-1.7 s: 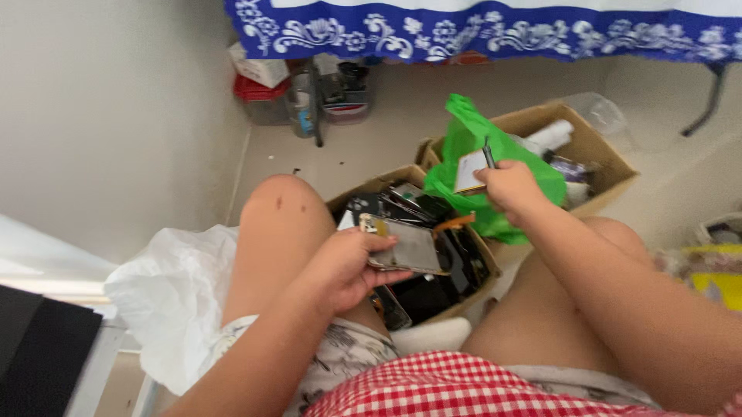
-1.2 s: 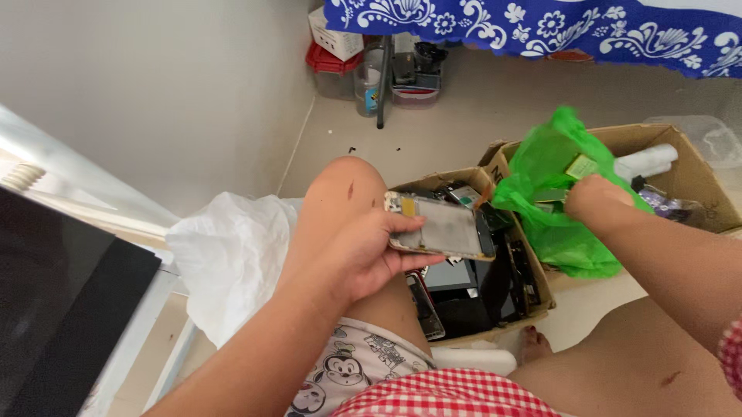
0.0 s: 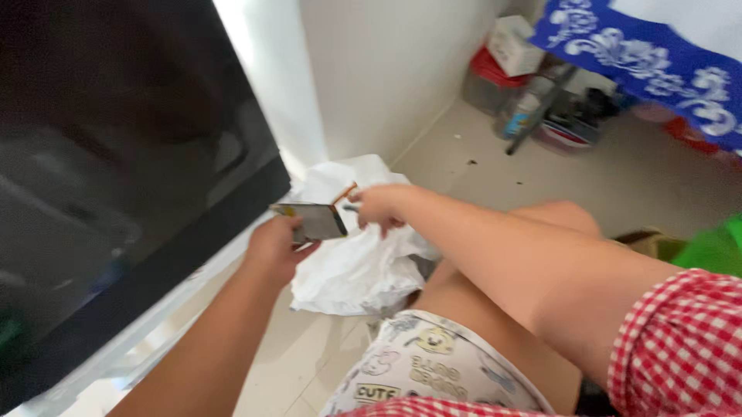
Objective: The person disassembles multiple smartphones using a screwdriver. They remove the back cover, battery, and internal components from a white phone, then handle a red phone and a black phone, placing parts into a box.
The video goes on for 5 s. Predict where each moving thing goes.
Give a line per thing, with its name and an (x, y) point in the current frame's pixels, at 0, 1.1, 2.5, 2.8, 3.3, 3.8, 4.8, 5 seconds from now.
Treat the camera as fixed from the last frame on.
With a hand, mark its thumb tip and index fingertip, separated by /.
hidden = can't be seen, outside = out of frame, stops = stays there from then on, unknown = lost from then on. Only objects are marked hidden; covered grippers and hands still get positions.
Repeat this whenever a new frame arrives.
white woven sack: (354, 249) (418, 195) (440, 191) (444, 199) (453, 199) (465, 206) (468, 207) (476, 210)
dark precision screwdriver: (351, 208) (590, 143) outside outside (696, 198) (695, 247) (694, 334) (713, 312)
black phone panel: hidden hidden (671, 316) (640, 174) hidden hidden hidden hidden
red Vivo back cover and frame: hidden hidden hidden hidden hidden hidden (707, 321) (716, 298)
black phone inner chassis with orange ribbon: hidden hidden hidden hidden hidden hidden (720, 325) (737, 302)
left hand: (299, 218)/(302, 213) (343, 86)/(335, 47) (376, 192)/(374, 129) (383, 194)/(372, 120) (382, 210)/(380, 128) (397, 220)/(402, 144) (406, 227)/(413, 166) (410, 226)/(429, 173)
right hand: (364, 229)/(352, 203) (574, 154)/(593, 157) outside outside (667, 202)/(657, 190) (510, 342)/(512, 345) (706, 298)/(684, 292) (717, 272)/(697, 277)

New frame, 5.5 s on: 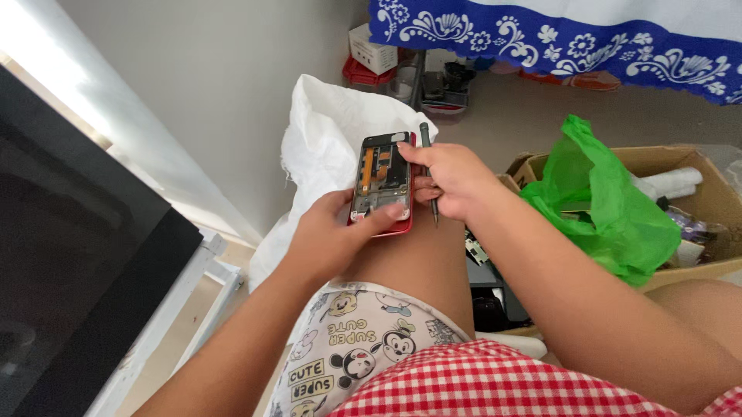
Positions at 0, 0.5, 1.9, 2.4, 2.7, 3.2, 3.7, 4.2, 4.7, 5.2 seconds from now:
white woven sack: (325, 156) (325, 156) (325, 156) (325, 156) (325, 156) (325, 156) (340, 156) (348, 158) stops
dark precision screwdriver: (430, 171) (436, 174) (453, 187) (501, 220) (507, 214) (508, 209) (496, 212) (467, 178) (443, 194) (448, 192)
red Vivo back cover and frame: (386, 189) (394, 193) (410, 208) (504, 163) (544, 147) (553, 140) (507, 144) (444, 166) (411, 177) (430, 184)
black phone inner chassis with orange ribbon: (381, 178) (383, 184) (393, 176) (372, 172) (376, 172) (363, 178) hidden hidden hidden hidden
left hand: (391, 211)/(370, 204) (401, 215)/(378, 224) (378, 208)/(384, 212) (361, 205)/(368, 206) (367, 203)/(373, 210) (372, 200)/(359, 214) (345, 195)/(323, 176) (397, 204)/(401, 203) (380, 194)/(403, 196) (381, 193)/(402, 205)
right hand: (404, 147)/(408, 157) (407, 143)/(415, 161) (424, 177)/(429, 187) (506, 162)/(491, 169) (530, 138)/(519, 142) (537, 134)/(519, 132) (513, 142)/(489, 139) (458, 152)/(445, 152) (426, 167)/(413, 176) (439, 157)/(423, 160)

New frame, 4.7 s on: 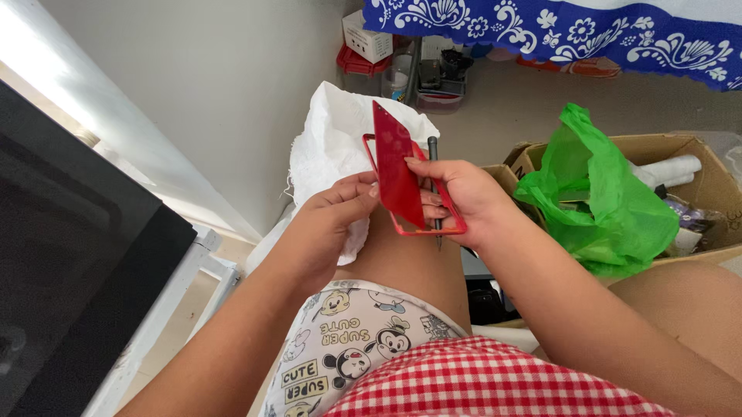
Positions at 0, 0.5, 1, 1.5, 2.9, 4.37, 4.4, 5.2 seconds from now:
dark precision screwdriver: (436, 188) (440, 185) (438, 188) (435, 190) (459, 171) (456, 176) stops
red Vivo back cover and frame: (402, 171) (422, 178) (415, 173) (414, 175) (439, 159) (430, 167) stops
left hand: (371, 190)/(395, 191) (372, 189)/(394, 201) (380, 203)/(396, 206) (380, 204)/(398, 208) (373, 203)/(395, 198) (386, 215)/(388, 213) (386, 213)/(388, 212) (404, 215)/(384, 205)
right hand: (417, 161)/(405, 170) (430, 150)/(415, 154) (432, 160)/(417, 161) (428, 160)/(416, 160) (460, 136)/(433, 126) (451, 145)/(437, 141) stops

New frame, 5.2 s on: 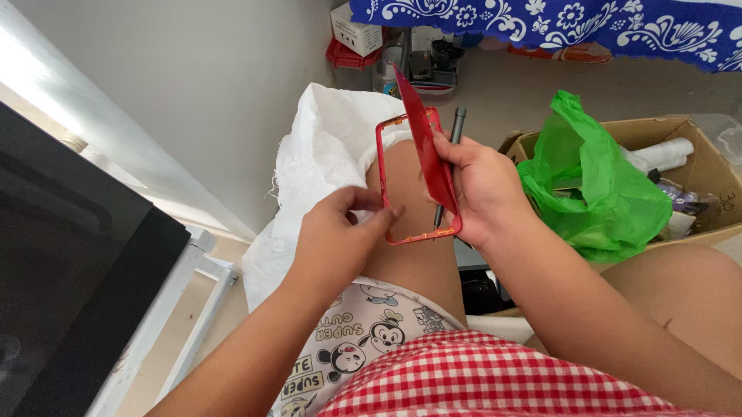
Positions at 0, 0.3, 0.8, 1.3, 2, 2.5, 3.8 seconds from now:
left hand: (397, 210)/(378, 200) (394, 214)/(372, 196) (391, 207)/(371, 210) (385, 203)/(371, 208) (366, 188)/(361, 190) (337, 187)/(356, 183) (360, 189)/(373, 194)
right hand: (443, 138)/(432, 136) (440, 137)/(422, 131) (437, 135)/(421, 131) (433, 141)/(420, 140) (435, 146)/(426, 146) (436, 143)/(418, 141) (430, 138)/(414, 139)

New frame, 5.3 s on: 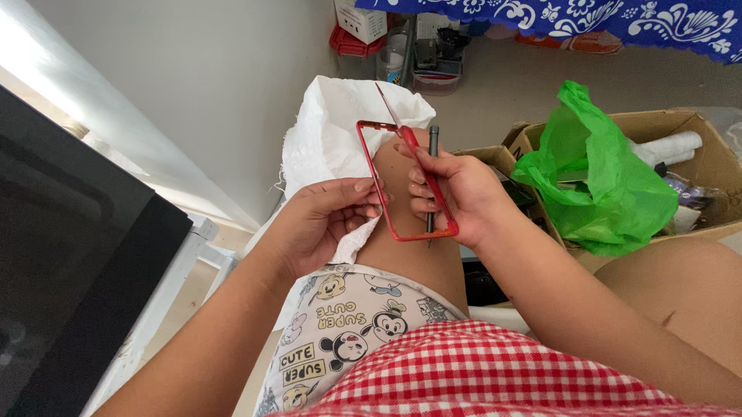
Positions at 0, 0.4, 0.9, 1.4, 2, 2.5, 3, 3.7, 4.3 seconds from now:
dark precision screwdriver: (431, 181) (431, 181) (446, 163) (447, 137) (444, 136) (442, 151) (428, 181) (457, 198) (468, 196)
red Vivo back cover and frame: (408, 168) (408, 168) (411, 158) (400, 162) (396, 164) (402, 163) (406, 169) (477, 138) (494, 134)
left hand: (359, 184)/(376, 186) (361, 181)/(377, 186) (358, 182)/(379, 182) (368, 183)/(379, 195) (367, 175)/(377, 183) (356, 164)/(376, 182) (356, 173)/(371, 186) (389, 241)/(378, 235) (353, 191)/(359, 203)
right hand: (424, 152)/(401, 151) (421, 152)/(401, 152) (432, 134)/(415, 134) (427, 137)/(408, 134) (424, 137)/(406, 134) (431, 148)/(413, 140) (434, 152)/(408, 140) (491, 137)/(462, 122) (504, 135)/(477, 120)

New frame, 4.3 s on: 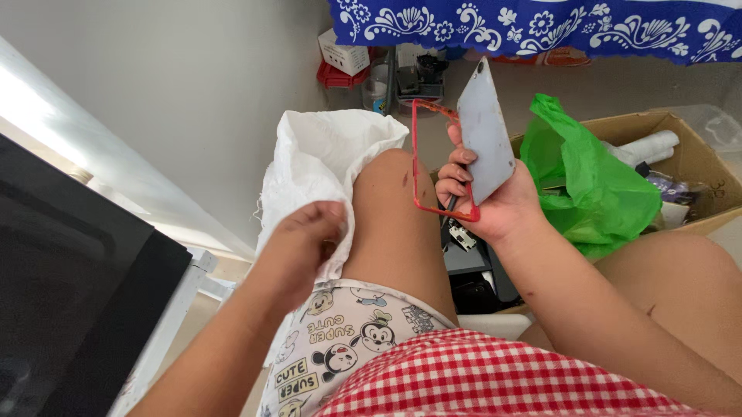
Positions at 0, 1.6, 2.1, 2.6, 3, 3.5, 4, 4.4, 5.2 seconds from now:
white woven sack: (311, 180) (311, 180) (311, 180) (311, 180) (311, 180) (311, 180) (311, 180) (283, 191) (256, 228)
dark precision screwdriver: (452, 202) hidden (445, 270) (455, 211) (477, 197) (508, 184) (510, 172) (460, 156) (327, 193)
red Vivo back cover and frame: (471, 141) (441, 259) (420, 265) (434, 227) (456, 212) (472, 197) (464, 172) (415, 136) (294, 221)
left hand: (341, 205)/(347, 215) outside unknown
right hand: (481, 141)/(453, 129) (475, 248)/(465, 243) (434, 265)/(425, 264) (448, 212)/(442, 214) (475, 183)/(465, 182) (496, 177)/(482, 175) (488, 172)/(478, 177) (440, 134)/(432, 141) (296, 193)/(310, 196)

